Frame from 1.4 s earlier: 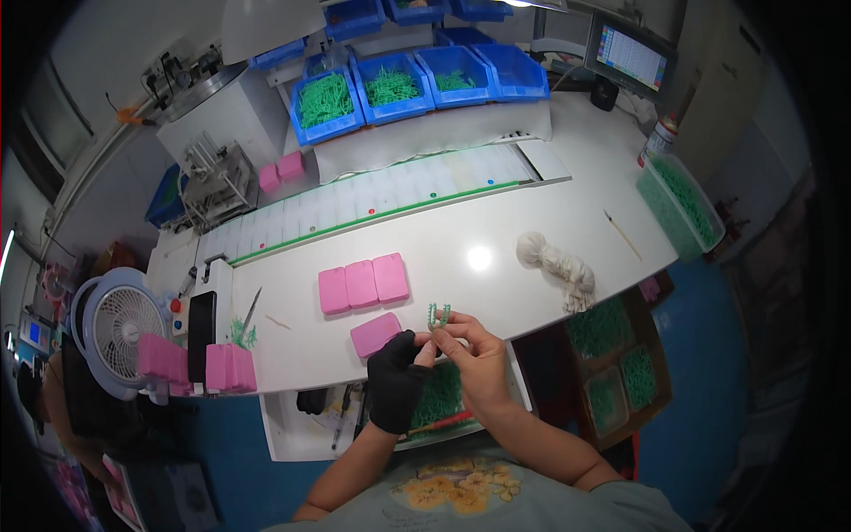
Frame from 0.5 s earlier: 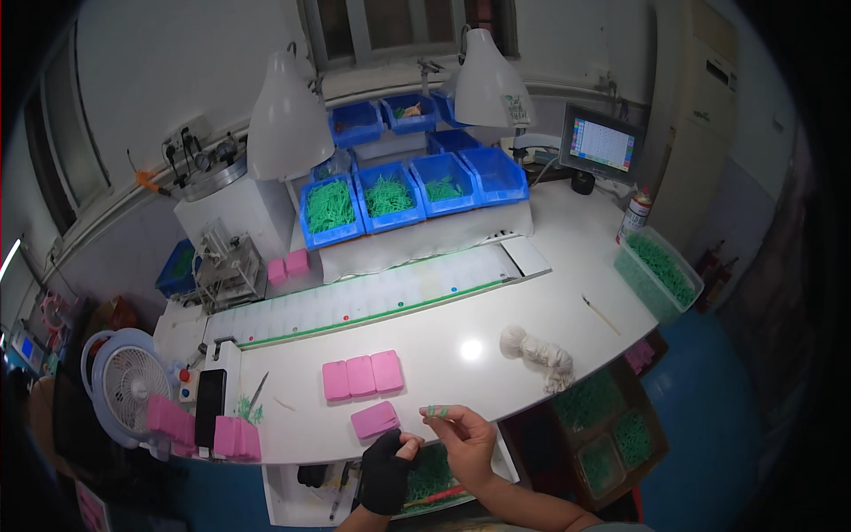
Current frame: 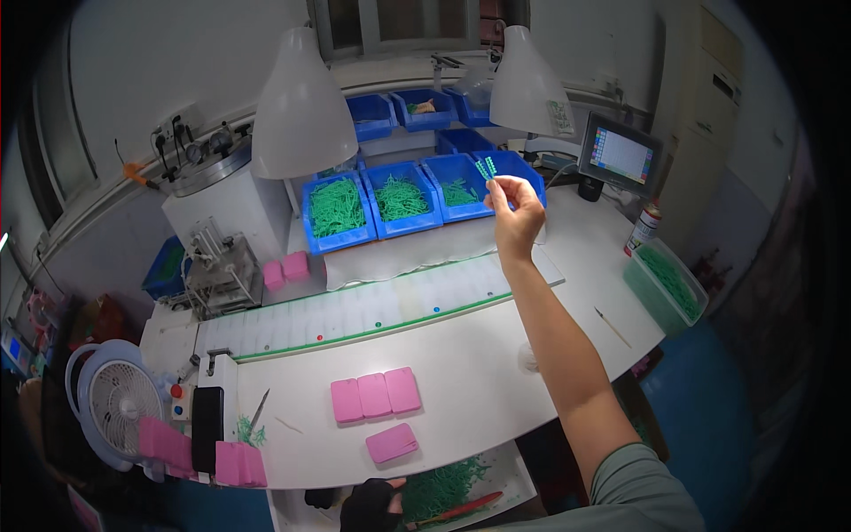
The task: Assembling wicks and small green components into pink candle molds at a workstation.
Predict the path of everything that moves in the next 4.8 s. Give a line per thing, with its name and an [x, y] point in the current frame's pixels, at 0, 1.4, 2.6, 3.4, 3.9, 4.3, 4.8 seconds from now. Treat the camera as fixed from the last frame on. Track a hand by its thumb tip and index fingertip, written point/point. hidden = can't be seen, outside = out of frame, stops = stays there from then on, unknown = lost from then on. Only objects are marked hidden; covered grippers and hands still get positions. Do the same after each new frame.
pink mold: [391, 444] [392, 451] [412, 471] [419, 476] [423, 479] [436, 476] [440, 475]
white cloth powder pouch: [528, 358] [416, 426] [526, 389] stops
left hand: [395, 494]/[398, 491] [405, 458]/[375, 438] [430, 486]/[388, 438] [411, 472]/[404, 461] [396, 474]/[411, 460] [418, 475]/[417, 459] [441, 482]/[412, 447]
right hand: [492, 182]/[494, 182] [446, 443]/[429, 426] [425, 450]/[420, 454] [420, 480]/[421, 461] [421, 478]/[425, 459] [423, 477]/[431, 458] [433, 465]/[437, 453]

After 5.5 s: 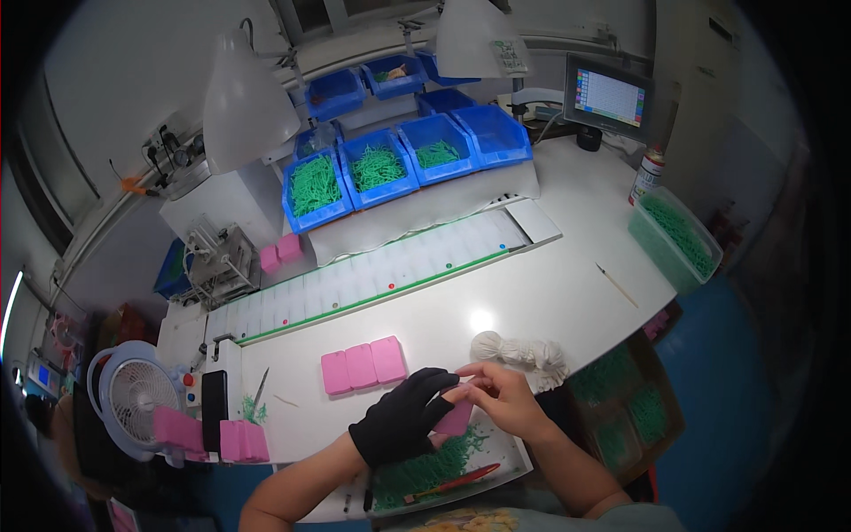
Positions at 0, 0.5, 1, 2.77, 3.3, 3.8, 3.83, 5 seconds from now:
pink mold: [455, 412] [297, 291] [276, 299] [227, 323] [227, 323] hidden hidden hidden
pink mold: [388, 359] [388, 359] [388, 359] [390, 401] [417, 424] [430, 403] [430, 403] [405, 432]
left hand: [447, 431]/[468, 387] [304, 311]/[299, 283] [279, 320]/[281, 287] [411, 421]/[381, 375] [431, 443]/[408, 401] [430, 419]/[425, 404] [430, 419]/[426, 404] [431, 450]/[387, 422]
right hand: [465, 389]/[461, 376] [491, 383]/[485, 377] [484, 392]/[478, 386] [452, 417]/[444, 416] [423, 418]/[416, 408] [439, 408]/[435, 395] [438, 409]/[434, 395] [434, 423]/[426, 424]

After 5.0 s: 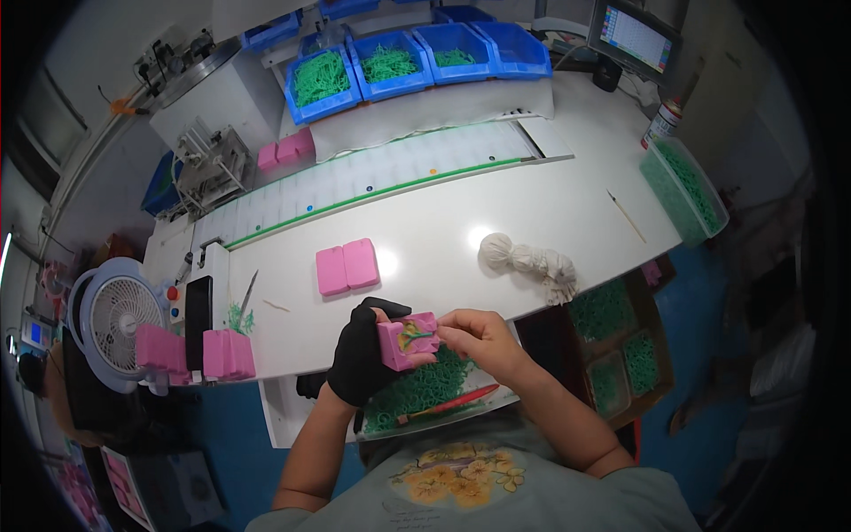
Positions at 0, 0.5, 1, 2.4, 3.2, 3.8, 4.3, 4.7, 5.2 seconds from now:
pink mold: [406, 340] [409, 354] [395, 357] [381, 346] [365, 317] [378, 321] [379, 321] [379, 320] [385, 330]
green looped wax piece: [415, 335] [420, 345] [406, 350] [413, 347] [402, 312] [411, 316] [414, 318] [414, 317] [438, 301]
left hand: [433, 362]/[388, 326] [434, 370]/[394, 335] [421, 378]/[378, 341] [363, 356]/[406, 324] [339, 323]/[383, 288] [352, 328]/[399, 297] [352, 319]/[401, 298] [356, 318]/[401, 297] [405, 334]/[364, 313]
right hand: [438, 330]/[429, 332] [435, 345]/[434, 347] [434, 360]/[423, 355] [432, 331]/[438, 329] [408, 333]/[410, 338] [422, 317]/[431, 325] [422, 331]/[429, 329] [424, 319]/[431, 325] [461, 292]/[449, 309]

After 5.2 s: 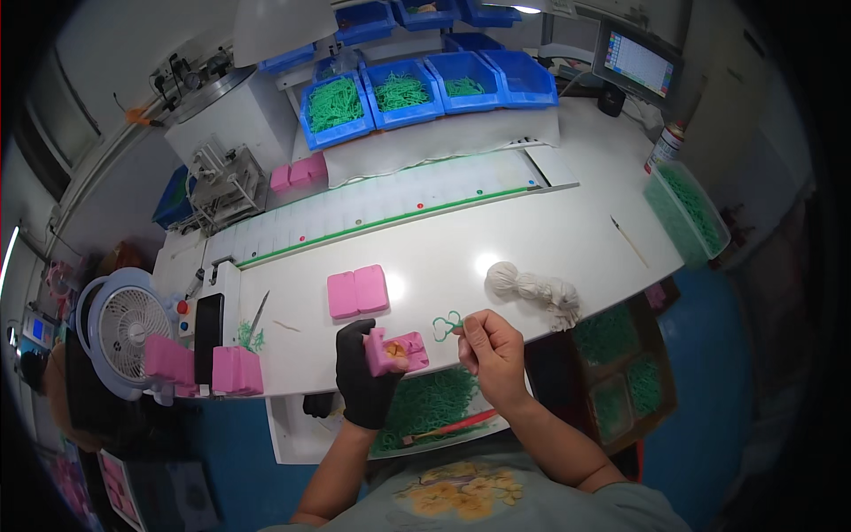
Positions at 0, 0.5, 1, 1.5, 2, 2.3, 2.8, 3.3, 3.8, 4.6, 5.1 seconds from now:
green looped wax piece: [447, 326] [435, 347] [422, 367] [424, 368] [424, 368] [424, 368] [426, 366] [422, 369] [435, 344] hidden hidden
left hand: [413, 357]/[374, 335] [424, 368]/[388, 324] [418, 373]/[419, 359] [423, 373]/[420, 361] [425, 375]/[419, 359] [420, 377]/[418, 362] [430, 378]/[417, 347] [418, 375]/[420, 358] [422, 382]/[393, 341] [389, 375]/[385, 328] [388, 373]/[379, 340]
right hand: [469, 318]/[457, 334] [456, 342]/[444, 354] [436, 369]/[437, 366] [438, 366]/[442, 366] [438, 363]/[437, 367] [441, 359]/[438, 371] [445, 356]/[438, 367] [439, 365]/[435, 361] [455, 344]/[450, 340] [715, 211]/[715, 211] [548, 300]/[554, 259]

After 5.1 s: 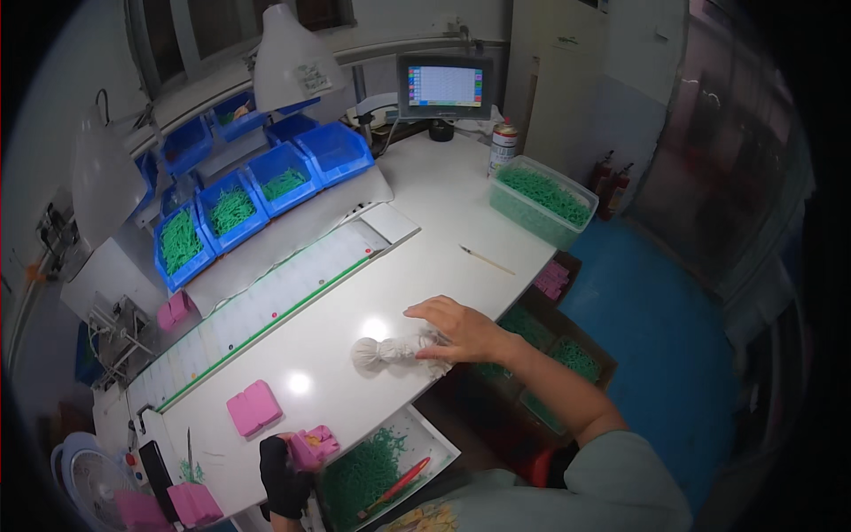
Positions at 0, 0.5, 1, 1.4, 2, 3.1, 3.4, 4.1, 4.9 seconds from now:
pink mold: [312, 447] [291, 448] [268, 460] [284, 460] [313, 455] [309, 460] [310, 454] [316, 456] [296, 464]
white cloth powder pouch: [399, 351] [327, 439] [308, 420] [380, 366] [402, 365] stops
left hand: [314, 464]/[291, 440] [331, 454]/[293, 438] [241, 448]/[286, 434] [265, 444]/[297, 431] [332, 443]/[316, 438] [322, 447]/[303, 445] [318, 443]/[306, 442] [320, 448]/[306, 441] [309, 459]/[319, 448]
right hand: [419, 354]/[410, 315] [356, 440]/[330, 437] [331, 432]/[309, 414] [395, 375]/[378, 358] [335, 437]/[340, 430] [330, 436]/[328, 432] [331, 440]/[329, 423] [337, 435]/[334, 420] [332, 461]/[324, 444]

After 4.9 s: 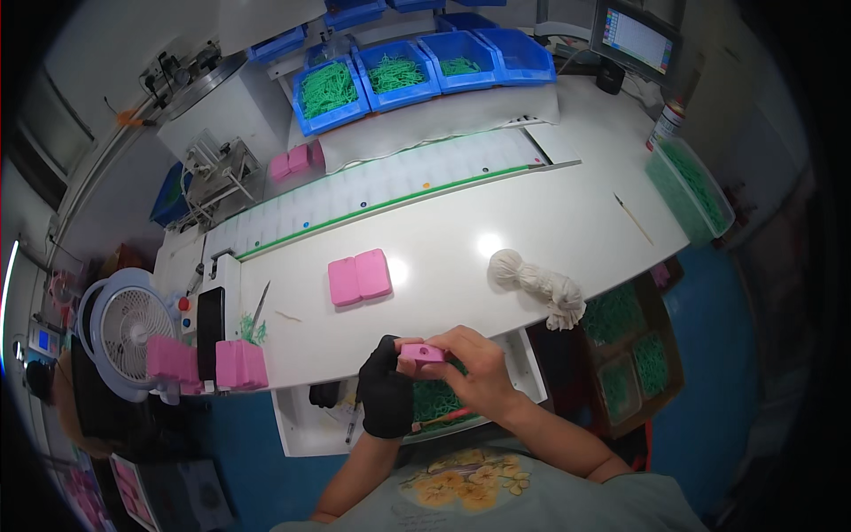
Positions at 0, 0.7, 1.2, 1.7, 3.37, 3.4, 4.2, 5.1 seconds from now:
pink mold: [422, 354] [471, 357] [399, 162] [356, 176] [258, 224] [258, 224] [258, 224] hidden
pink mold: [372, 273] [372, 273] [372, 273] [372, 273] [443, 323] [443, 322] [457, 327] [424, 361]
white cloth powder pouch: [537, 283] [537, 283] [532, 282] [574, 244] [584, 245] stops
left hand: [408, 355]/[418, 346] [463, 382]/[468, 325] [402, 202]/[386, 160] [365, 210]/[341, 164] [453, 351]/[431, 318] [452, 349]/[431, 317] [445, 340]/[433, 316] [448, 383]/[412, 346]
right hand: [429, 364]/[431, 342] [454, 351]/[455, 333] [543, 300]/[554, 265] [591, 265]/[590, 235] [453, 333]/[444, 309] [454, 333]/[445, 309] [466, 334]/[471, 303] [448, 355]/[443, 354]

